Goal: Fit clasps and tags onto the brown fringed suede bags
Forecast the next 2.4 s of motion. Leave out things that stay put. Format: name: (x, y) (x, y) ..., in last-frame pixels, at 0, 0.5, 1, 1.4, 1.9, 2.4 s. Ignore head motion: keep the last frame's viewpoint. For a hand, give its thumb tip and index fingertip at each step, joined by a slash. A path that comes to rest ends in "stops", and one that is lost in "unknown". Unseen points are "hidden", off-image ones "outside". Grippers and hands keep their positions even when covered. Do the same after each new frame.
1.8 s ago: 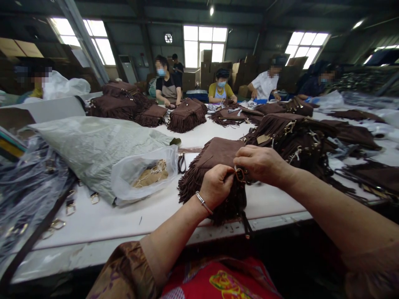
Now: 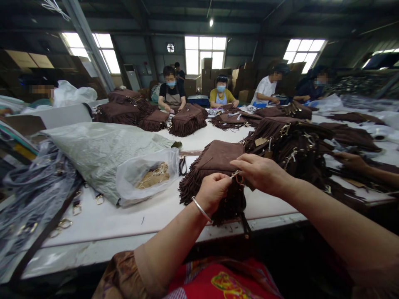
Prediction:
kraft paper tag with string: (240, 177) (245, 209) (232, 189) (233, 187) (238, 196) (235, 186)
left hand: (235, 179)/(231, 183) (222, 187)/(217, 191) unknown
right hand: (244, 170)/(233, 167) (234, 197)/(229, 193) (232, 191)/(228, 187) (235, 189)/(230, 186) (236, 195)/(232, 197) (240, 191)/(235, 179)

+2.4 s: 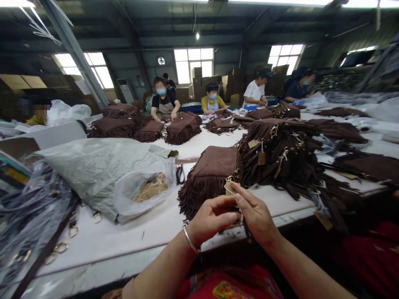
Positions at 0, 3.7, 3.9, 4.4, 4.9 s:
brown fringed suede bag: (213, 169) (273, 119) stops
brown wrist strap with gold clasp: (180, 174) hidden (177, 165) (176, 157) (234, 198)
left hand: (240, 219)/(242, 202) (180, 171)/(184, 168) (186, 170)/(186, 172) (180, 164)/(181, 172) (233, 222)/(228, 236)

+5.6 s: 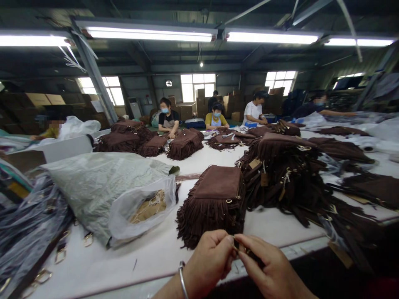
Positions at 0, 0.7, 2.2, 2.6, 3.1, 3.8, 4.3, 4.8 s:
brown wrist strap with gold clasp: (242, 248) (240, 203) (238, 226) stops
kraft paper tag with string: hidden hidden hidden (143, 202) (178, 208) (236, 246) (253, 277) (248, 260)
left hand: (234, 236)/(234, 255) (226, 202)/(228, 205) (155, 206)/(151, 210) (138, 198)/(140, 203) (172, 196)/(175, 201) (236, 260)/(235, 237) (230, 249)/(233, 257) (232, 236)/(227, 255)
right hand: (241, 252)/(231, 241) (238, 204)/(233, 196) unknown

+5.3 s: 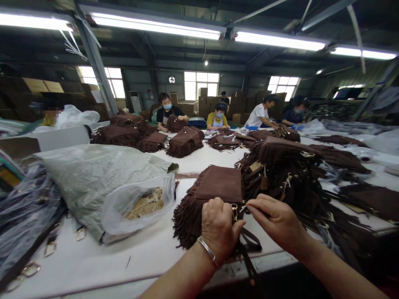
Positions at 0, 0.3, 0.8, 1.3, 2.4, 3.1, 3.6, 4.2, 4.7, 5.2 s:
brown wrist strap with gold clasp: (244, 233) (244, 232) (242, 232) (210, 203) (160, 227) (174, 206) (207, 222) stops
kraft paper tag with string: (251, 218) (253, 225) (257, 229) (246, 226) hidden hidden (227, 229) (229, 237) (222, 238) (226, 247)
left hand: (242, 219)/(230, 216) (229, 210)/(229, 214) (214, 201)/(214, 203) (211, 208)/(212, 206) (201, 207)/(202, 213) (209, 210)/(210, 215) (208, 226)/(209, 233) (221, 232)/(218, 241) unknown
right hand: (250, 208)/(245, 210) (249, 206)/(245, 208) (238, 198)/(234, 201) (226, 199)/(223, 203) (214, 202)/(216, 209) (208, 198)/(209, 205) (228, 229)/(227, 237) (227, 233)/(221, 238) (218, 232)/(213, 232) (222, 234)/(219, 243)

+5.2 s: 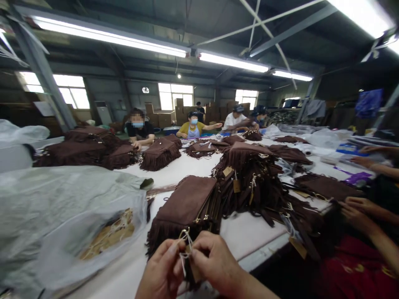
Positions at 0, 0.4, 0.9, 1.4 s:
brown wrist strap with gold clasp: (183, 238) (183, 238) (183, 238) (167, 258)
kraft paper tag with string: (196, 267) (192, 252) (182, 266) (189, 285)
left hand: (179, 243)/(182, 255) (193, 295)/(199, 279) (184, 273)/outside outside/(185, 298)
right hand: (195, 252)/(192, 263) (193, 239)/(191, 246) (218, 229)/(214, 214) (200, 227)/(190, 217)

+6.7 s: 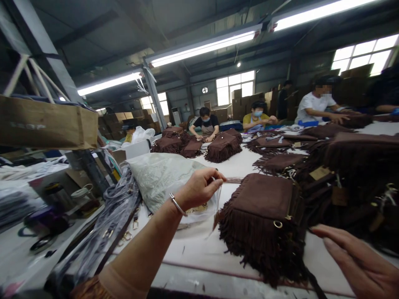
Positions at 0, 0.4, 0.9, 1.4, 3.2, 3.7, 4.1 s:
kraft paper tag with string: (216, 219) (254, 265) (278, 259) (271, 265) (305, 243) (320, 246) (311, 246)
left hand: (223, 181)/(226, 182) (252, 205)/(253, 208) (266, 270)/(263, 248) (269, 262)/(275, 281) (200, 208)/(200, 206) (276, 230)/(277, 229) (276, 220)/(281, 222)
right hand: (319, 241)/(306, 225) (258, 212)/(253, 211) (265, 201)/(265, 203) (270, 202)/(269, 205) (306, 245)/(304, 241) (319, 243)/(312, 241) (305, 237)/(297, 236)

